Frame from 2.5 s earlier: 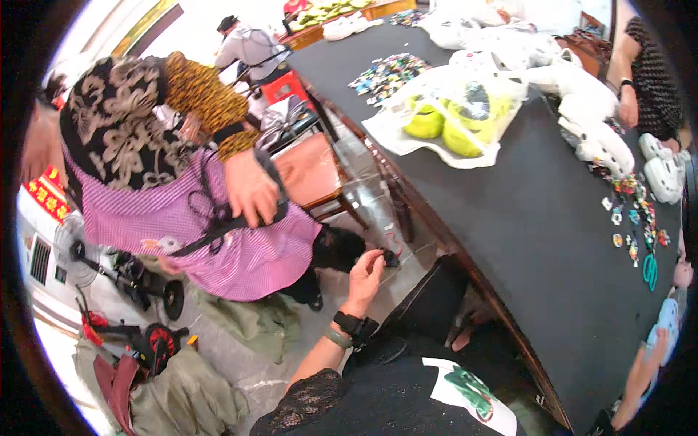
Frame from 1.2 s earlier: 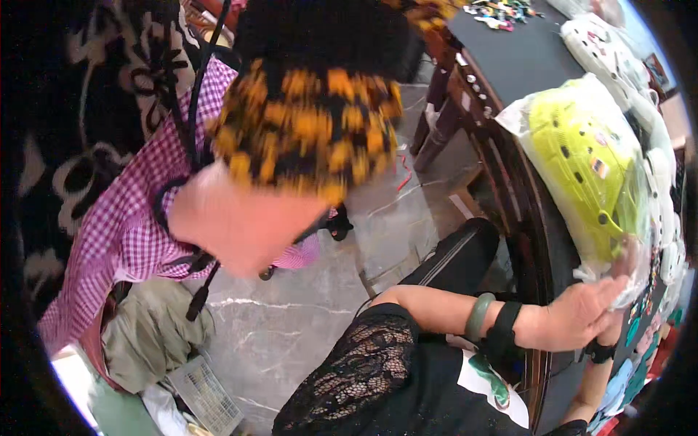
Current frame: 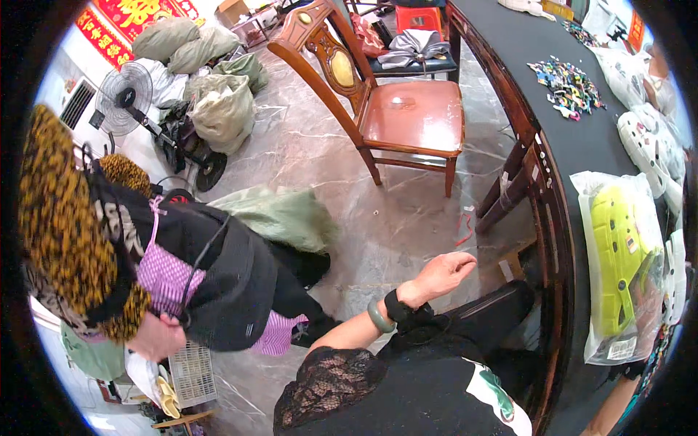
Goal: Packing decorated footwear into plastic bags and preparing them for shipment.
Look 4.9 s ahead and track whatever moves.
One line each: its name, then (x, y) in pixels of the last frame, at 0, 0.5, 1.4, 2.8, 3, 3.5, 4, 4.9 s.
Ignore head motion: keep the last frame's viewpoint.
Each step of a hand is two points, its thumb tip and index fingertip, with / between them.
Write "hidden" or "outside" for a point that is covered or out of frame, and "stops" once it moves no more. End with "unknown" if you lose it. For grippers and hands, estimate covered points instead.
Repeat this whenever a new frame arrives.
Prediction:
pair of lime green clogs: (618, 259) (575, 294) (584, 381) (588, 400) (573, 423) (579, 412) (589, 389) (612, 390)
clear plastic bag: (622, 267) (573, 300) (633, 288) (608, 275) (594, 267) (593, 193) (605, 208) (630, 223)
left hand: (474, 266)/(474, 262) (607, 224)/(611, 227) (616, 328)/(618, 323) (587, 315)/(618, 324) (590, 261)/(610, 281) (588, 205)/(615, 200) (596, 240)/(604, 228) (584, 251)/(602, 232)
right hand: (638, 297)/(646, 274) (597, 351)/(601, 343) (595, 412)/(596, 412) outside outside outside (583, 426)/(586, 434) (598, 409)/(606, 414)

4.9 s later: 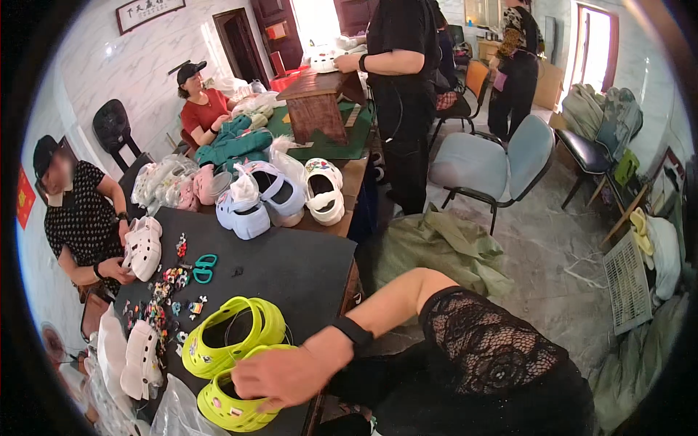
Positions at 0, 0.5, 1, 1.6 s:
pair of lime green clogs: (238, 360) (252, 345) stops
clear plastic bag: (180, 412) outside outside outside
right hand: (265, 411)/(250, 392) outside (268, 415)/(254, 405) outside/(297, 435)

